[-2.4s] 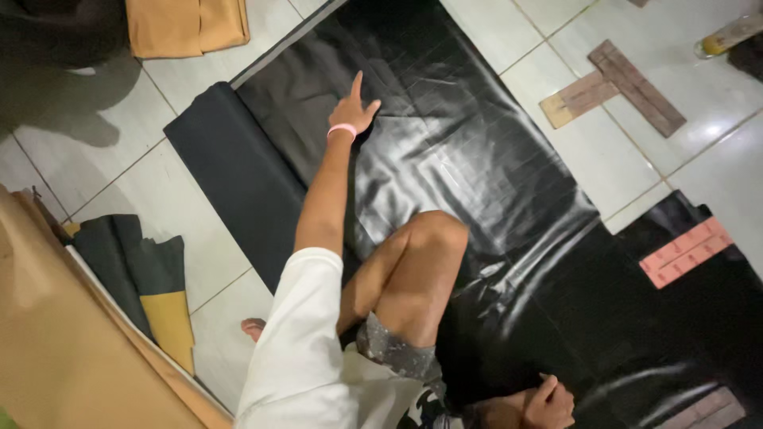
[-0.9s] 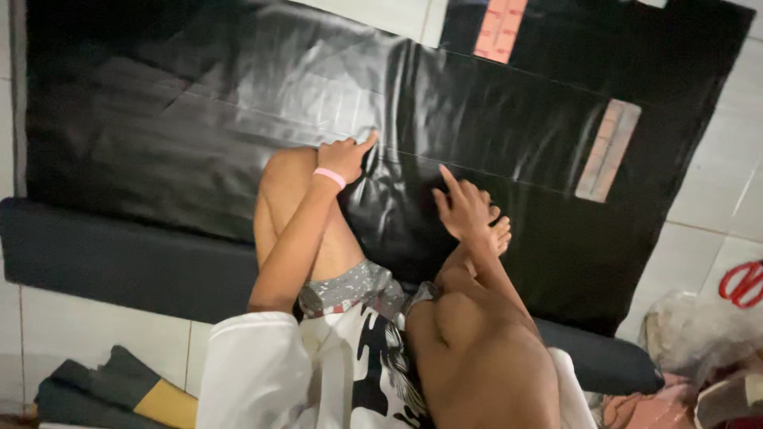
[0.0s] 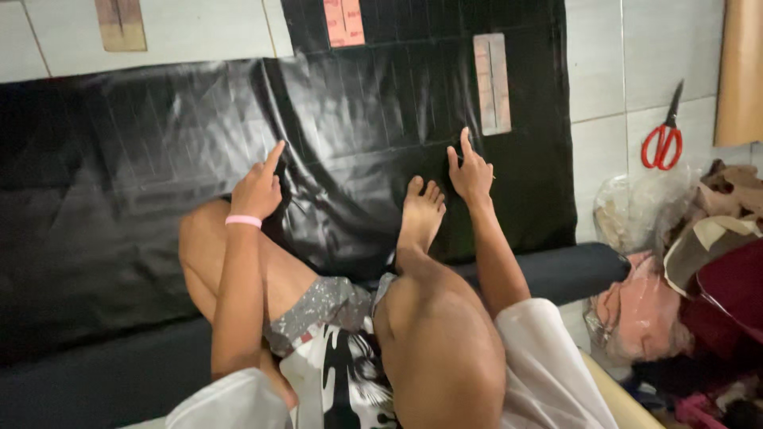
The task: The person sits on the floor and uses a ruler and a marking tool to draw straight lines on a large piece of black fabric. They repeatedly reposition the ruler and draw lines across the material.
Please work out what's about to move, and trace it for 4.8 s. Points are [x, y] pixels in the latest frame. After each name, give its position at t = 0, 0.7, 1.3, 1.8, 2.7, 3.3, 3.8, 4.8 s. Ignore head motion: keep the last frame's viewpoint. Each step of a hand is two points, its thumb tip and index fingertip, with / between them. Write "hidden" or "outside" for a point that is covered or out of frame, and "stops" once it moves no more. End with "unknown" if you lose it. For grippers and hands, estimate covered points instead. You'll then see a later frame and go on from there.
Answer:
long gray-pink slotted ruler template: [492, 83] [492, 83] [545, 97] [547, 109] [558, 109] [560, 100] [562, 95] [563, 86]
left hand: [278, 176]/[283, 130] [454, 121]/[443, 92] [596, 109]/[594, 54] [596, 123]/[596, 69] [610, 125]/[613, 69] [612, 102]/[614, 56] [611, 106]/[609, 57] [618, 90]/[648, 24]
right hand: [446, 143]/[466, 116] [551, 102]/[572, 77] [592, 124]/[611, 88] [601, 134]/[621, 102] [612, 135]/[634, 103] [615, 121]/[637, 88] [631, 104]/[645, 76] [680, 67]/[670, 53]

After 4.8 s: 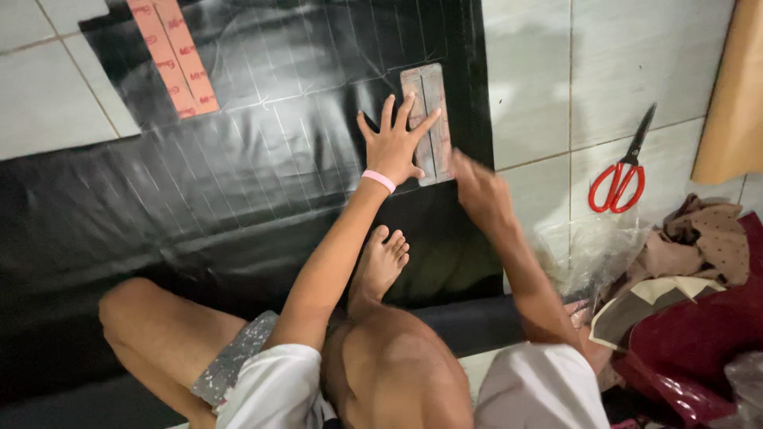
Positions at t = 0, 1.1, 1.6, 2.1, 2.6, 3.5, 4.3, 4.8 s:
long gray-pink slotted ruler template: [428, 124] [443, 117] [445, 117] [458, 116] [479, 113] [487, 113] [491, 112] [495, 108]
left hand: [419, 179]/[439, 111] [435, 172]/[430, 95] [439, 176]/[432, 101] [458, 174]/[449, 103] [472, 168]/[468, 103] [483, 169]/[479, 102] [492, 171]/[485, 100] [490, 167]/[492, 102]
right hand: [465, 169]/[454, 152] [457, 131]/[447, 114] [464, 124]/[457, 106] [512, 160]/[516, 150] [490, 177]/[508, 138] [498, 174]/[515, 138] [502, 171]/[520, 135] [604, 111]/[591, 108]

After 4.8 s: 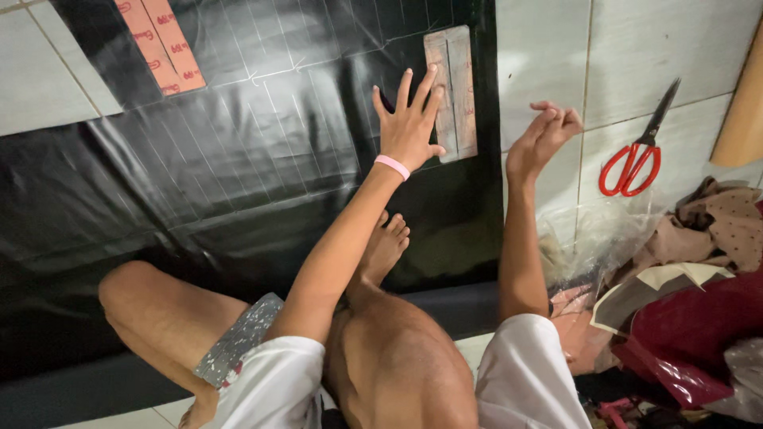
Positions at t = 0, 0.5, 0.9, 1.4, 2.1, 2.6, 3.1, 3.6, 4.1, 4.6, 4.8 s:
long gray-pink slotted ruler template: [451, 93] [450, 92] [449, 93] [453, 89] [313, 125] outside outside stops
short brown slotted ruler template with yellow ends: hidden hidden hidden hidden hidden hidden hidden outside [178, 198] [157, 199] [149, 202]
thin marking pen: [551, 107] [483, 37] [484, 168] [500, 147] hidden hidden hidden hidden hidden hidden hidden
left hand: [443, 156]/[441, 88] [439, 153]/[465, 85] [437, 152]/[464, 82] [437, 126]/[485, 84] [323, 137]/[301, 130] outside outside outside [180, 226]/[167, 210] [167, 247]/[130, 209] [163, 248]/[132, 216]
right hand: [550, 99]/[539, 95] [493, 44]/[485, 29] [493, 173]/[486, 161] [519, 161]/[510, 151] [365, 188]/[362, 182] [378, 160]/[379, 154] [401, 124]/[410, 122] [388, 206]/[398, 206] [271, 205]/[278, 197] [188, 239]/[176, 193] [176, 240]/[166, 194]

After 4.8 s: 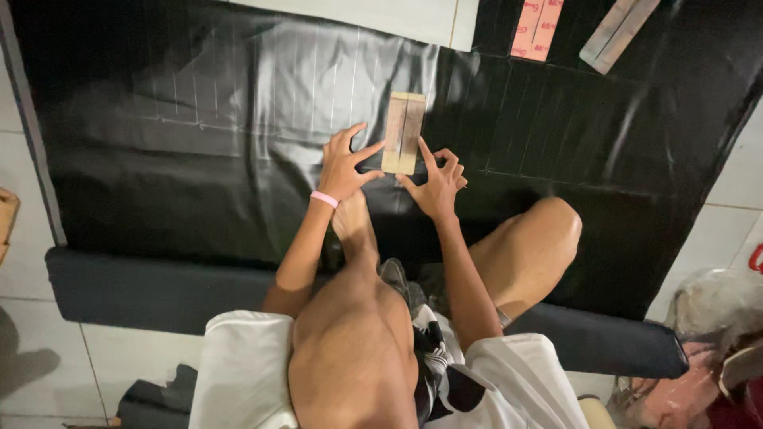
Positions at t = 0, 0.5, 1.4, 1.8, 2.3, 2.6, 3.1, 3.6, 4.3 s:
short brown slotted ruler template with yellow ends: [403, 133] [407, 136] [410, 143] [414, 146] [409, 143] [311, 109] [149, 174] [158, 191] [120, 192]
left hand: [387, 177]/[389, 138] [391, 179]/[395, 143] [394, 186]/[397, 149] [400, 185]/[398, 152] [423, 186]/[430, 151] [336, 147]/[334, 110] [174, 209]/[166, 184] [180, 229]/[170, 203] [155, 208]/[121, 179]
right hand: [392, 175]/[419, 133] [395, 176]/[422, 134] [398, 181]/[425, 140] [403, 185]/[432, 144] [411, 191]/[442, 144] [425, 192]/[440, 149] [452, 182]/[471, 147] [412, 192]/[440, 178] [325, 278]/[337, 272]

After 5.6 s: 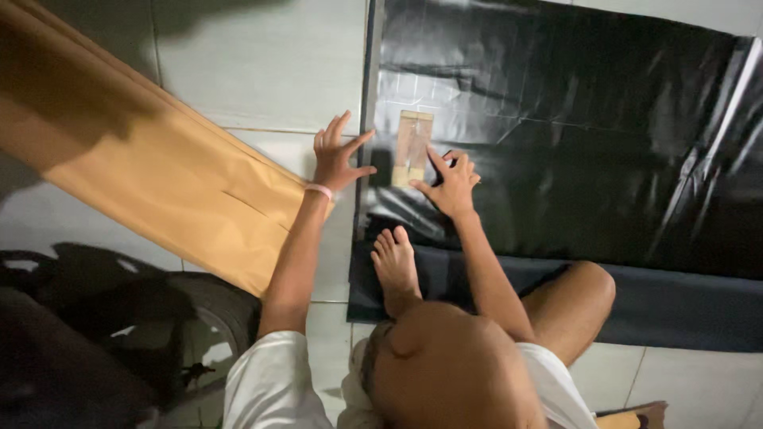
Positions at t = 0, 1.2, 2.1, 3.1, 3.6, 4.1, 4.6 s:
thin marking pen: hidden hidden hidden [386, 174] [390, 98] [415, 175] [417, 185]
left hand: [380, 171]/[378, 127] [378, 186]/[382, 137] [384, 182]/[384, 134] [428, 169]/[417, 142] [404, 174]/[418, 147] [394, 157]/[402, 145] [386, 184]/[392, 127]
right hand: [408, 185]/[425, 148] [402, 195]/[420, 152] [404, 193]/[422, 149] [391, 175]/[382, 173] [405, 98]/[397, 94] [424, 188]/[417, 170] [428, 192]/[420, 189]

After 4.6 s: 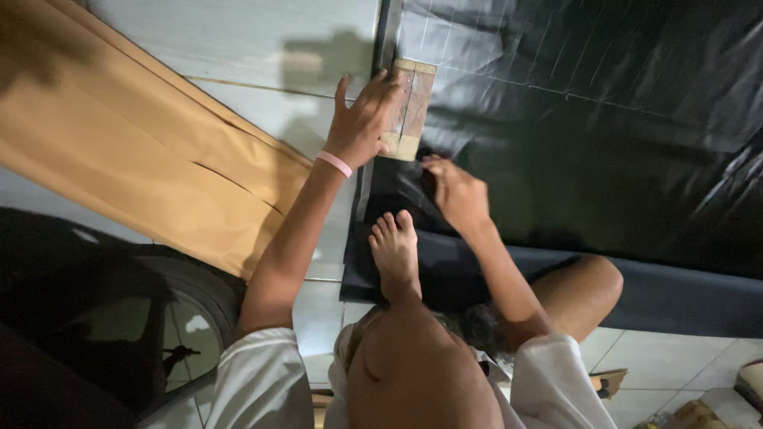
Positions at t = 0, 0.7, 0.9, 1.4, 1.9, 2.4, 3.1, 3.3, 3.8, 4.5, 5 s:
short brown slotted ruler template with yellow ends: [407, 110] [418, 117] [449, 123] [446, 122] [443, 120] [444, 121] [445, 119] [445, 119] [443, 119] [471, 129] [478, 134]
thin marking pen: [424, 161] [465, 135] hidden hidden hidden hidden [471, 131] [446, 177] [474, 128] [499, 156] [519, 173]
left hand: [387, 150]/[400, 84] [397, 159]/[408, 93] [423, 161]/[438, 95] [417, 152]/[431, 104] [417, 151]/[431, 104] [418, 165]/[431, 109] [419, 156]/[456, 109] [420, 154]/[455, 110] [419, 159]/[447, 92] [448, 173]/[486, 121] [453, 163]/[470, 109]
right hand: [436, 170]/[427, 166] [479, 136]/[472, 137] [449, 169]/[478, 137] [442, 171]/[463, 140] [440, 169]/[461, 138] [468, 156]/[492, 132] [478, 154]/[474, 132] [454, 193]/[449, 185] [482, 141]/[477, 132] [535, 167]/[516, 156] [473, 180]/[502, 150]

